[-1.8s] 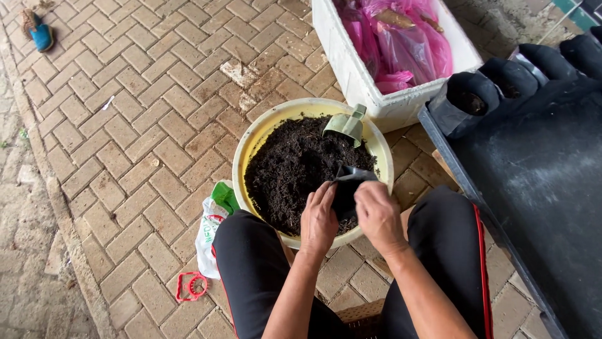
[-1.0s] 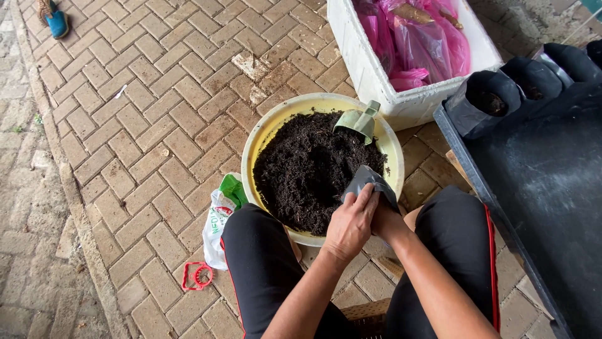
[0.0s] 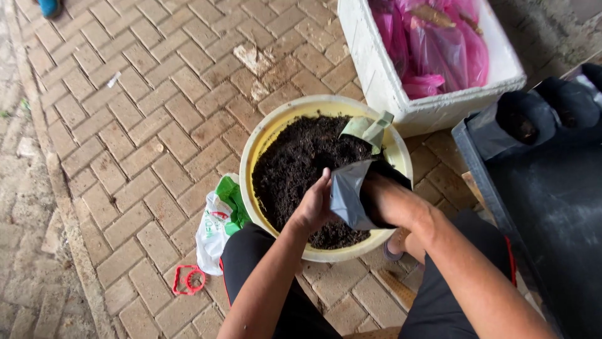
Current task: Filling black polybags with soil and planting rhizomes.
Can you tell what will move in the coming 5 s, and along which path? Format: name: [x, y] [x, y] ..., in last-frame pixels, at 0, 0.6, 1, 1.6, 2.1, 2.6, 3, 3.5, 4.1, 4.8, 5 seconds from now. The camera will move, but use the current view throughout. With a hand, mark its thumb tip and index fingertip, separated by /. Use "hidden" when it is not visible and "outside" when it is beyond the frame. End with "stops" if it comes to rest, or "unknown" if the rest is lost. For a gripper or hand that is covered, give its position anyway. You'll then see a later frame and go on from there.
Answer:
black polybag: [362, 194] [318, 156] [311, 151] [301, 143] [274, 149] [277, 130] [276, 129] [276, 134] [286, 130] [282, 124] [284, 125]
red-handled trowel: hidden [332, 187] [332, 187] [332, 187] [323, 184] [316, 182] [311, 181] [338, 188] [323, 190] [345, 175] [342, 186]
left hand: [318, 167]/[350, 180] [303, 159]/[312, 157] [293, 147]/[305, 146] [287, 141]/[291, 138] [253, 140]/[264, 139] [258, 130]/[271, 130] [264, 137]/[274, 137] [267, 134]/[276, 136] [270, 133]/[278, 133] stops
right hand: [366, 204]/[358, 192] [323, 161]/[310, 146] [320, 160]/[308, 153] [296, 162]/[295, 148] [343, 213]/[351, 207] [310, 163]/[314, 163] [327, 191]/[325, 196] [347, 193]/[349, 195] [334, 195]/[332, 196] [356, 187]/[358, 190] [355, 190]/[357, 189]

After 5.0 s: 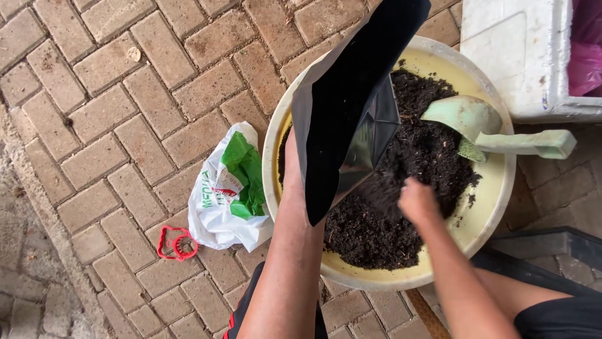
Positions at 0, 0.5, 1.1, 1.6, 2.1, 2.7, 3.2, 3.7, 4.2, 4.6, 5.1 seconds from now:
black polybag: [350, 105] [333, 110] [315, 103] [307, 104] [309, 110] [366, 112] [353, 123] [350, 137] [328, 151] [366, 154] [392, 148]
red-handled trowel: [391, 188] [364, 184] [349, 193] [359, 196] [337, 181] [351, 190] [362, 198] [391, 180] [384, 198] [425, 207] [425, 207]
left hand: [318, 114]/[332, 108] [306, 119]/[318, 117] [291, 124]/[303, 115] [277, 141]/[286, 130] [277, 130]/[293, 118] [321, 104]/[338, 109] [318, 114]/[324, 105] [304, 121]/[310, 111] [299, 134]/[301, 124] [330, 128]/[332, 128] [339, 121]/[345, 128]
right hand: [407, 195]/[407, 191] [369, 197]/[368, 195] [366, 212]/[362, 212] [362, 211]/[362, 209] [342, 187]/[344, 183] [413, 187]/[413, 183] [373, 201]/[373, 198] [396, 188]/[398, 191] [384, 196]/[388, 194] [450, 173]/[441, 170] [394, 171]/[385, 148]

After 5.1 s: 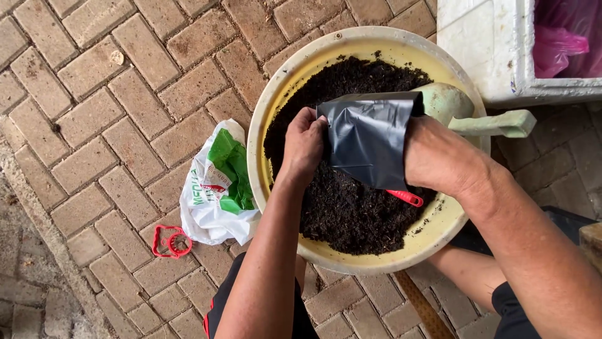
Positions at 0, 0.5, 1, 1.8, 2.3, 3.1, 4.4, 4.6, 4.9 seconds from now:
black polybag: [371, 139] [369, 135] [381, 128] [392, 118] [391, 112] [344, 129] [395, 143] [384, 147] [373, 167]
red-handled trowel: [403, 196] [403, 196] [398, 191] [395, 188] [384, 182] [390, 203] [478, 182] [461, 175] [430, 161]
left hand: [321, 115]/[328, 122] [324, 109]/[332, 119] [322, 112]/[331, 122] [328, 109]/[337, 120] [326, 106]/[335, 118] [291, 114]/[303, 118] [344, 121]/[354, 124] [325, 118]/[350, 121] [330, 122]/[359, 134]
right hand: [370, 161]/[362, 139] [374, 157]/[364, 138] [394, 193]/[397, 183] [391, 200]/[400, 192] [385, 191]/[392, 187] [384, 192]/[381, 185] [453, 162]/[448, 162] [427, 157]/[428, 139] [436, 164]/[441, 149]

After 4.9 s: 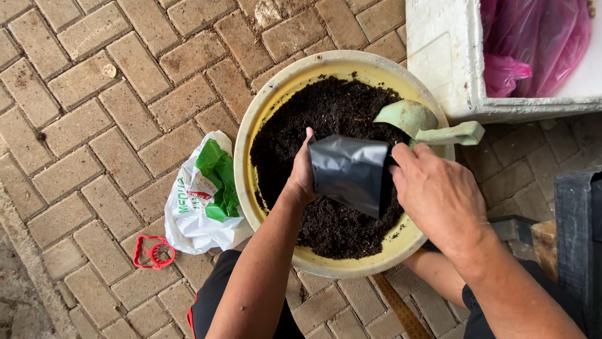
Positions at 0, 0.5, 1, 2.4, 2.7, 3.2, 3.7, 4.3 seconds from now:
black polybag: [350, 173] [353, 150] [329, 142] [316, 130] [329, 137] [361, 151] [373, 149] [362, 152]
red-handled trowel: [391, 164] [414, 130] [391, 173] [435, 225] [466, 193] [441, 170] [424, 166] [396, 158]
left hand: [311, 132]/[338, 144] [326, 139]/[333, 133] [290, 138]/[309, 143] [254, 122]/[302, 118] [260, 128]/[315, 127] [284, 131]/[337, 134] [316, 131]/[357, 137] [289, 138]/[353, 137]
right hand: [400, 168]/[404, 156] [423, 146]/[436, 134] [404, 169]/[409, 169] [433, 200]/[423, 203] [467, 164]/[449, 171] [427, 142]/[426, 169] [418, 144]/[423, 148] [430, 165]/[446, 163]

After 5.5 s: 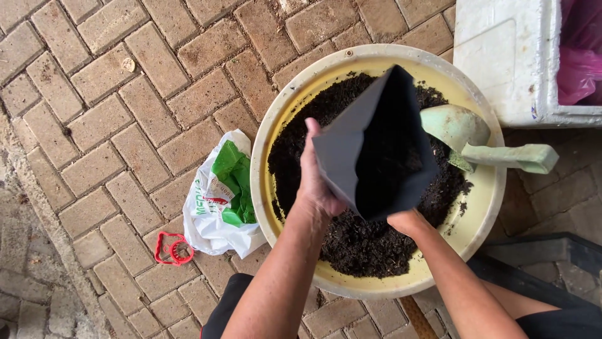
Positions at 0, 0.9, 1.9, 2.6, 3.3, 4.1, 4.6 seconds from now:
black polybag: [376, 146] [376, 160] [401, 156] [397, 173] [385, 161] [412, 257] [444, 302]
red-handled trowel: hidden [564, 262] [474, 184] [553, 244] [387, 260] stops
left hand: [309, 123]/[355, 132] [313, 143]/[354, 142] [330, 152]/[374, 142] [317, 154]/[376, 148] [308, 152]/[365, 141] [347, 244]/[376, 217] [375, 296]/[412, 265]
right hand: [389, 199]/[392, 198] [572, 237]/[540, 225] [496, 183]/[504, 180] [559, 240]/[548, 234] [402, 209]/[399, 224] [477, 312]/[453, 297] outside/[486, 309]

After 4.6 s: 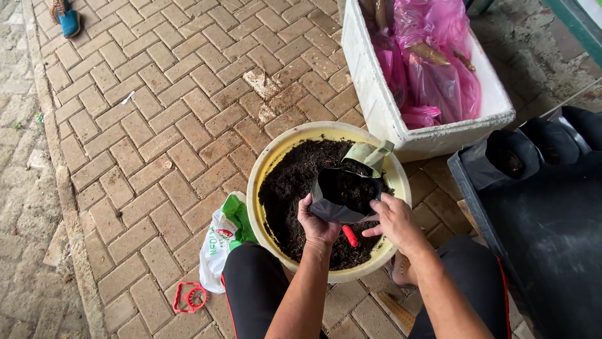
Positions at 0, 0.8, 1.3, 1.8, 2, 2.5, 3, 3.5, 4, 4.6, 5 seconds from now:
black polybag: [344, 195] [347, 193] [393, 189] [533, 227] [532, 234] [532, 238] [540, 236] [558, 233] [551, 228] [542, 233] outside
left hand: [307, 195]/[326, 183] [316, 186]/[342, 183] [359, 182]/[380, 182] [515, 209]/[487, 209] [520, 224]/[487, 220] [507, 225]/[499, 230] [515, 221]/[508, 230] [547, 225]/[527, 209] [527, 207]/[523, 207] [529, 215]/[521, 215] outside/[597, 177]
right hand: [375, 201]/[375, 204] [372, 190]/[373, 198] [441, 181]/[441, 188] [566, 221]/[565, 233] [564, 231]/[565, 243] [569, 235]/[573, 248] [580, 235]/[578, 244] [580, 245]/[576, 264] [582, 253]/[568, 262] [574, 253]/[553, 253] outside

